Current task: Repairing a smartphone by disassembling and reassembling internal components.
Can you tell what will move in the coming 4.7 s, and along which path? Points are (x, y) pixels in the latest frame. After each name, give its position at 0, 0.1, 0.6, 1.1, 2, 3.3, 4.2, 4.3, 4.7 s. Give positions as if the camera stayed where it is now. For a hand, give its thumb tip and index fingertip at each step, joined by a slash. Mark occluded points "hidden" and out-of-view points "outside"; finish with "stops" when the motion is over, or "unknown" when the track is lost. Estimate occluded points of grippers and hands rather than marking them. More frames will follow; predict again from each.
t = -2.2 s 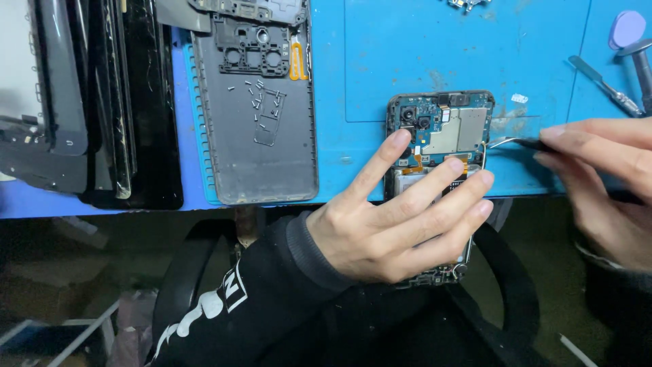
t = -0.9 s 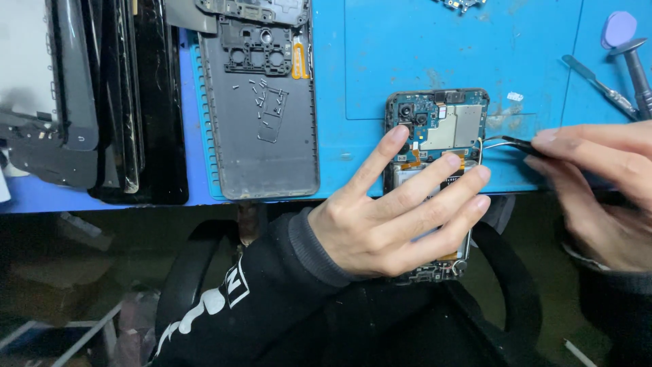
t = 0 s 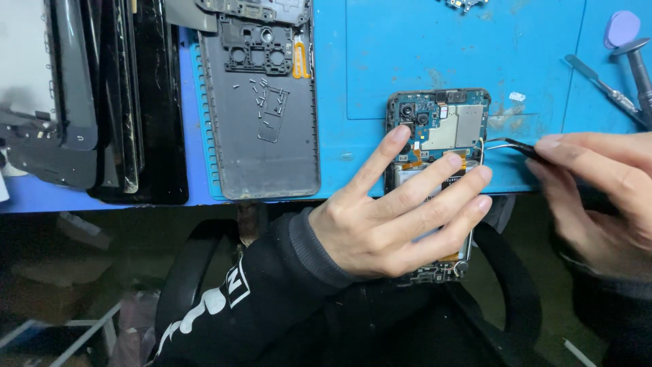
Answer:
black curved tweezers: (558, 163) (559, 165) (561, 174) (561, 175) (563, 173) (562, 152) stops

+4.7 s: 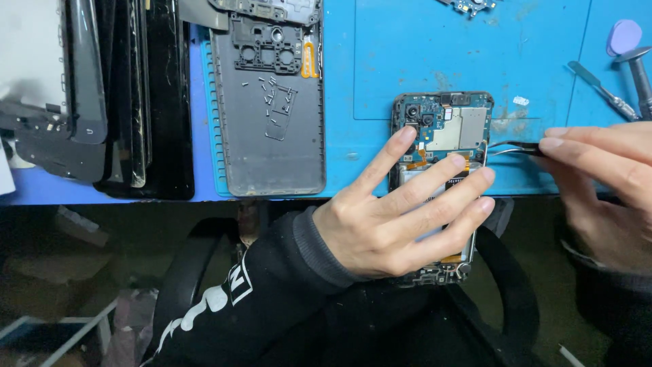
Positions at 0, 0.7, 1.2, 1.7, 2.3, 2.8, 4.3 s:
black curved tweezers: (562, 153) (560, 153) (554, 150) (556, 155) (584, 152) (581, 149) (575, 150)
opened smartphone with exposed board: (438, 187) (437, 188) (437, 188) (435, 187) (437, 188) (436, 191) (449, 206)
left hand: (455, 217)/(479, 202) (454, 222)/(471, 203) (454, 222)/(472, 203) (455, 219)/(470, 203) (453, 216)/(474, 202) (430, 243)/(450, 236) (433, 244)/(461, 241)
right hand: (541, 156)/(554, 143) (560, 156)/(547, 149) (530, 154)/(535, 141) (536, 158)/(548, 143) (557, 161)/(571, 153) (554, 159)/(582, 167) outside

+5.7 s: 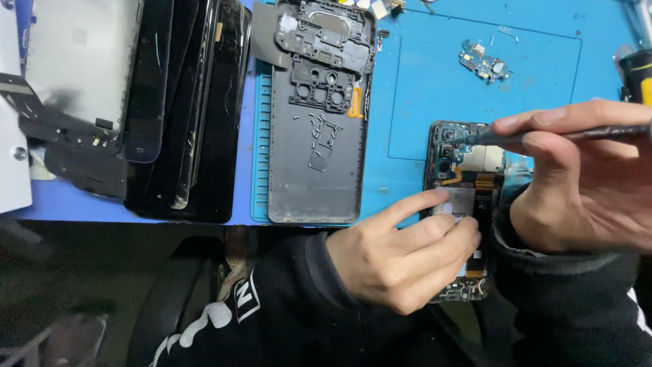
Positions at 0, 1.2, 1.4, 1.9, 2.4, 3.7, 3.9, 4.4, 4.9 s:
black curved tweezers: (553, 191) (553, 191) (553, 191) (553, 191) (553, 191) (553, 191) (553, 191) (553, 191) (587, 196)
grey precision screwdriver: (570, 135) (531, 114) (534, 130) (527, 139) (524, 137) (549, 119) (578, 116) (592, 177) (578, 169)
opened smartphone with exposed board: (461, 209) (467, 198) (467, 208) (476, 219) (477, 226) (454, 210) (453, 209) (459, 209) (461, 209)
left hand: (451, 256)/(466, 238) (443, 249)/(475, 244) (442, 255)/(479, 250) (445, 272)/(484, 257) (449, 276)/(485, 260) (438, 249)/(464, 237) (438, 247)/(463, 236) (443, 247)/(470, 234) (446, 247)/(473, 234)
right hand: (548, 123)/(546, 132) (510, 132)/outside (514, 142)/outside (544, 142)/(633, 134) (560, 138)/(620, 90) (570, 130)/(607, 92) (636, 129)/(627, 98) (578, 177)/(592, 155) (570, 205)/(581, 191)

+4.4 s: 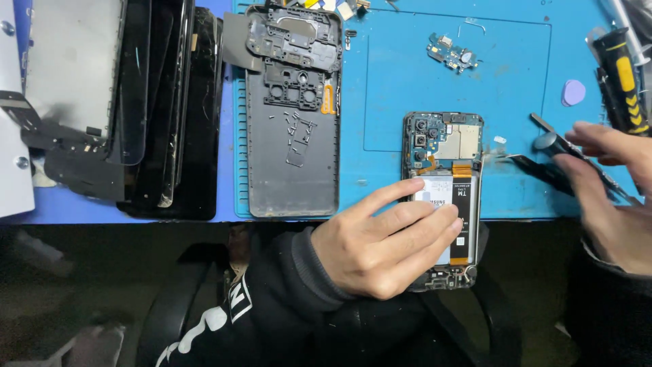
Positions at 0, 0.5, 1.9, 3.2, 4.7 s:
black curved tweezers: (545, 174) (574, 182) (453, 119) (271, 179) (565, 173)
opened smartphone with exposed board: (442, 200) (444, 200) (438, 195) (420, 197) (446, 202)
left hand: (428, 238)/(453, 223) (431, 238)/(456, 224) (426, 242)/(445, 224) (412, 258)/(413, 247) (431, 237)/(459, 222)
right hand: (566, 165)/(578, 141) (562, 193)/(573, 178) (488, 131)/(519, 121) (358, 140)/(374, 117) (510, 161)/(510, 137)

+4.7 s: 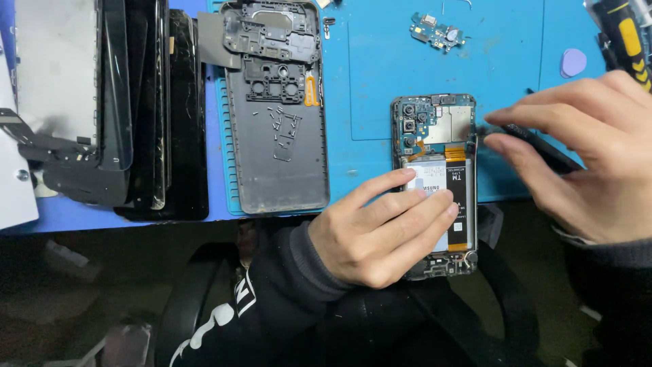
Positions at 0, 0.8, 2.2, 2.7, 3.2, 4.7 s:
left hand: (422, 223)/(449, 206) (419, 225)/(444, 208) (418, 225)/(441, 208) (423, 228)/(442, 210) (421, 219)/(447, 204) (438, 216)/(460, 200)
right hand: (504, 138)/(501, 114) (446, 109)/(463, 90) (426, 150)/(415, 132) (425, 151)/(421, 132) (613, 106)/(621, 89) unknown

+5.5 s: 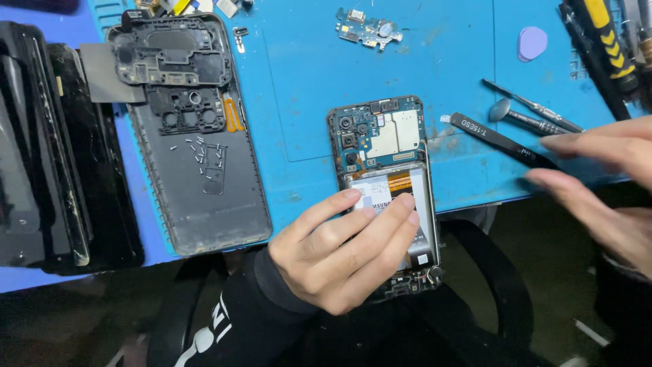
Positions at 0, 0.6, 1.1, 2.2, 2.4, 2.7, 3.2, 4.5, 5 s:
black curved tweezers: (504, 144) (583, 136) (547, 145) (526, 204) (525, 207) (524, 177) (533, 192) (530, 176) (541, 189)
opened smartphone with exposed board: (385, 196) (391, 194) (384, 197) (387, 201) (387, 201) (386, 199) (387, 199) (394, 201) (402, 208)
left hand: (390, 231)/(409, 216) (396, 219)/(415, 223) (406, 227)/(406, 231) (403, 228)/(410, 236) (405, 230)/(410, 234) (404, 230)/(412, 234) (401, 218)/(416, 224) (409, 225)/(418, 231) (412, 236)/(419, 239)
right hand: (537, 176)/(556, 141) (558, 139)/(548, 124) (500, 145)/(489, 145) (477, 180)/(474, 181) (476, 185)/(477, 191) (480, 163)/(514, 169) (475, 162)/(511, 167) (475, 153)/(492, 148) (477, 161)/(528, 160)

